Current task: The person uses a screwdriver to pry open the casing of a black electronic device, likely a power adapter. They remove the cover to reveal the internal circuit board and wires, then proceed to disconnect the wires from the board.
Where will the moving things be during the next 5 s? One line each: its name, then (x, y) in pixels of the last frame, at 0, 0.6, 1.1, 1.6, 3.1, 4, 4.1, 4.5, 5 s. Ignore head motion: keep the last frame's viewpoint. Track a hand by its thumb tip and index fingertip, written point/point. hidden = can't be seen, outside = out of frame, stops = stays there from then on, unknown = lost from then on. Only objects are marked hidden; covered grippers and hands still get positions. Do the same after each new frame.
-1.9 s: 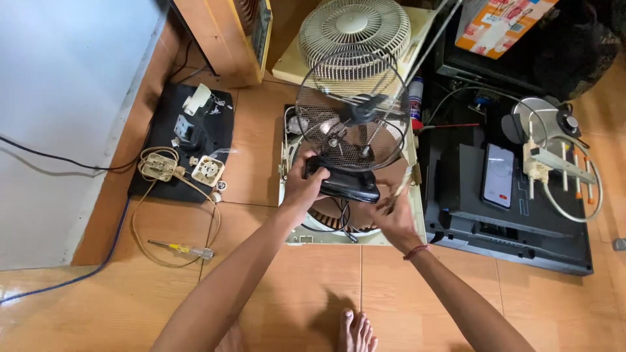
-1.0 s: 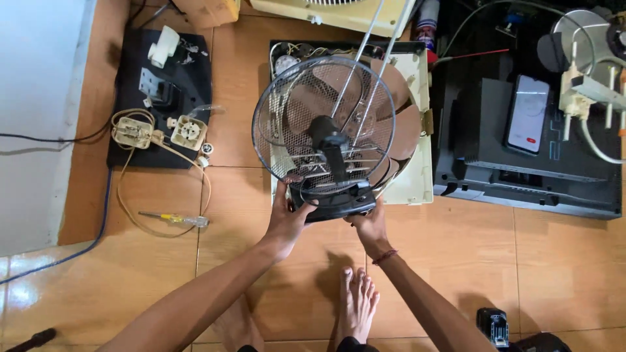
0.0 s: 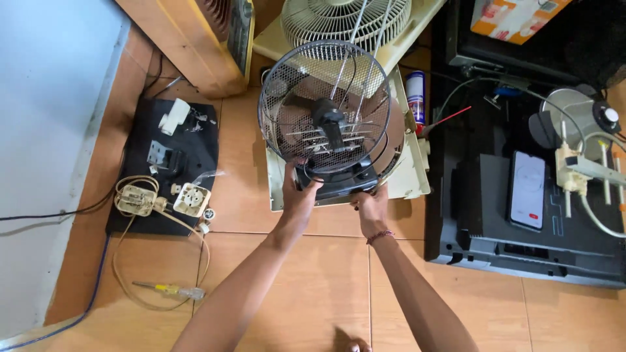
black TV antenna with round mesh dish: (328, 129) (331, 150) (319, 213) (310, 218) (313, 166) (306, 165) (307, 164) (311, 166) (312, 164)
slim yellowish utility knife: hidden (390, 207) (381, 209) (383, 223) (384, 207) (362, 207) (361, 199) (364, 194) (364, 194)
left hand: (326, 178)/(309, 161) (305, 199)/(293, 177) (298, 263)/(289, 243) (294, 257)/(288, 241) (315, 221)/(278, 184) (283, 193)/(260, 189) (286, 194)/(260, 189) (294, 202)/(264, 190) (295, 199)/(265, 189)
right hand: (351, 200)/(365, 185) (376, 197)/(372, 173) (361, 223)/(359, 203) (359, 231)/(373, 226) (335, 229)/(366, 218) (319, 219)/(344, 224) (324, 213)/(344, 223) (329, 215)/(355, 221) (324, 212)/(354, 215)

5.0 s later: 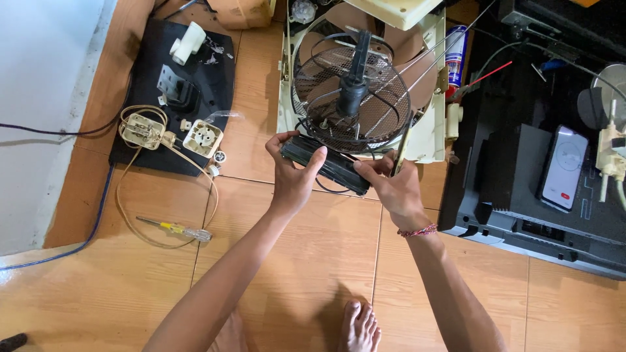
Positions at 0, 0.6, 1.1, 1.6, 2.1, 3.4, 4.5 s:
black TV antenna with round mesh dish: (346, 111) (342, 109) (339, 108) (340, 108) (339, 110) (319, 104) (319, 106)
slim yellowish utility knife: (401, 149) (405, 151) (397, 169) (396, 173) (401, 177) (371, 167) (351, 167)
left hand: (323, 149)/(289, 136) (308, 137)/(282, 136) (295, 132)/(280, 136) (296, 132)/(280, 138) (294, 138)/(287, 144) (282, 140)/(283, 143) (279, 139)/(281, 147)
right hand: (355, 164)/(387, 170) (360, 167)/(384, 179) (358, 175)/(372, 172) (353, 186)/(376, 182) (346, 187)/(379, 184) (339, 171)/(359, 181) (333, 183)/(334, 170)

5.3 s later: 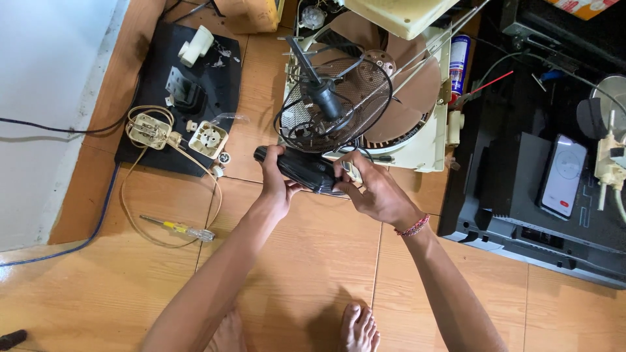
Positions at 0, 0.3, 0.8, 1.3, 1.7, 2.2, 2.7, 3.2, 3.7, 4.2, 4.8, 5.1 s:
black TV antenna with round mesh dish: (327, 111) (329, 112) (346, 103) (345, 105) (346, 106) (345, 107) (347, 109) stops
slim yellowish utility knife: (352, 172) (375, 176) (418, 182) (413, 183) (382, 164) (340, 176) (335, 175) (346, 179) (364, 185) (397, 194) (433, 193) (393, 176)
left hand: (285, 142)/(281, 150) (293, 140)/(278, 147) (337, 164)/(300, 145) (342, 171)/(298, 139) (346, 175)/(300, 139) (349, 178)/(305, 140) (347, 179)/(312, 144) (350, 181)/(312, 146) (350, 181)/(313, 146) (349, 182)/(311, 146) (347, 177)/(308, 142) (348, 176)/(309, 141)
right hand: (338, 186)/(336, 172) (346, 181)/(357, 173) (372, 182)/(404, 185) (368, 180)/(401, 188) (390, 176)/(381, 172) (349, 182)/(344, 174) (344, 180)/(338, 176) (354, 184)/(351, 183) (378, 190)/(371, 188) (408, 200)/(404, 197) (431, 201)/(435, 193) (378, 186)/(388, 179)

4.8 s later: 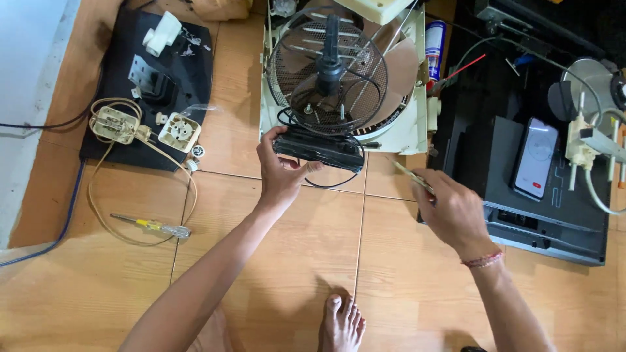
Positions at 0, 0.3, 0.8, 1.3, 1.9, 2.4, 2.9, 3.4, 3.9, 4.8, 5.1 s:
slim yellowish utility knife: (412, 176) (372, 160) (346, 160) (345, 164) (345, 158) (339, 157) (340, 156) (340, 159) (344, 163) (369, 158) (367, 161)
left hand: (327, 163)/(286, 129) (328, 162)/(287, 127) (328, 162)/(287, 127) (328, 161)/(287, 127) (328, 160)/(287, 127) (328, 161)/(287, 127) (329, 160)/(288, 127) (329, 163)/(288, 127) (330, 165)/(289, 128) (335, 159)/(335, 161) (331, 157)/(335, 159)
right hand: (410, 184)/(414, 175) (358, 170)/(367, 164) (338, 167)/(339, 160) (333, 167)/(340, 163) (332, 166)/(344, 162) (331, 167)/(341, 159) (332, 165)/(342, 161) (332, 166)/(343, 158) (335, 168)/(345, 165) (343, 166)/(368, 149) (342, 167)/(366, 155)

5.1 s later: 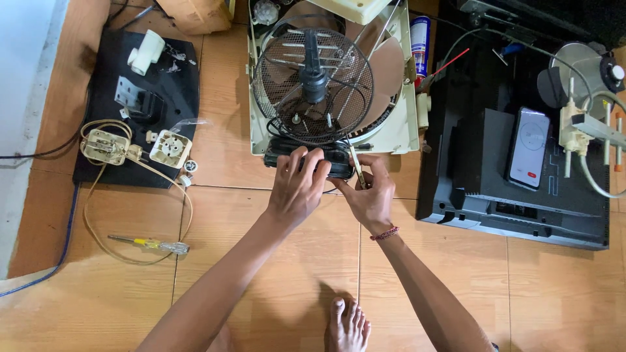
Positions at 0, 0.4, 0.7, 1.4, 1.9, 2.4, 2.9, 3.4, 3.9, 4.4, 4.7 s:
slim yellowish utility knife: (357, 166) (360, 165) (360, 164) (368, 171) (339, 195) (340, 196) (333, 198) (328, 199) (370, 168) (361, 168) (367, 161)
left hand: (321, 165)/(324, 167) (321, 167)/(327, 167) (327, 170)/(326, 173) (329, 164)/(326, 170) (331, 166)/(327, 168) (328, 165)/(325, 169) (328, 167)/(324, 171) (328, 169)/(323, 172) (324, 168)/(320, 174) (327, 176)/(325, 179) (312, 176)/(313, 180)
right hand: (333, 174)/(356, 160) (335, 173)/(357, 159) (334, 176)/(358, 161) (337, 176)/(355, 168) (341, 210)/(326, 206) (339, 209)/(328, 209) (330, 211)/(319, 213) (322, 209)/(313, 215) (350, 175)/(351, 175) (337, 179)/(353, 158) (341, 170)/(357, 150)

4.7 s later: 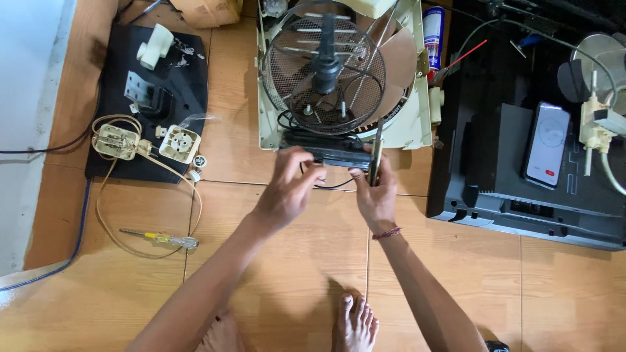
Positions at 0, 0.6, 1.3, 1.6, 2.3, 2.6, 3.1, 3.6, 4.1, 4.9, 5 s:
black TV antenna with round mesh dish: (325, 93) (329, 91) (317, 91) (323, 91) (328, 98) (332, 94) (345, 114) (347, 106) (345, 100) (341, 96) (341, 95)
slim yellowish utility knife: (376, 156) (378, 152) (295, 131) (304, 122) (327, 148) (315, 140) (345, 177) (360, 160) (362, 156) (319, 160) (314, 159)
strip of clear tape: (319, 164) (251, 141) (250, 140) (224, 126) (272, 141) (279, 139) hidden hidden hidden hidden hidden
left hand: (320, 172)/(321, 175) (225, 132)/(223, 134) (235, 129)/(233, 132) (189, 120)/(187, 119) (267, 124)/(261, 118) (275, 128)/(244, 98) outside (276, 153)/(266, 121) (303, 150)/(308, 113) (314, 157)/(297, 113) (313, 156)/(299, 115)
right hand: (349, 166)/(366, 146) (351, 163)/(367, 143) (290, 162)/(297, 138) (290, 153)/(301, 134) (299, 165)/(312, 144) (292, 152)/(314, 142) (312, 184)/(334, 172) (315, 175)/(352, 177) (317, 175)/(351, 168) (328, 175)/(317, 153) (324, 175)/(311, 154)

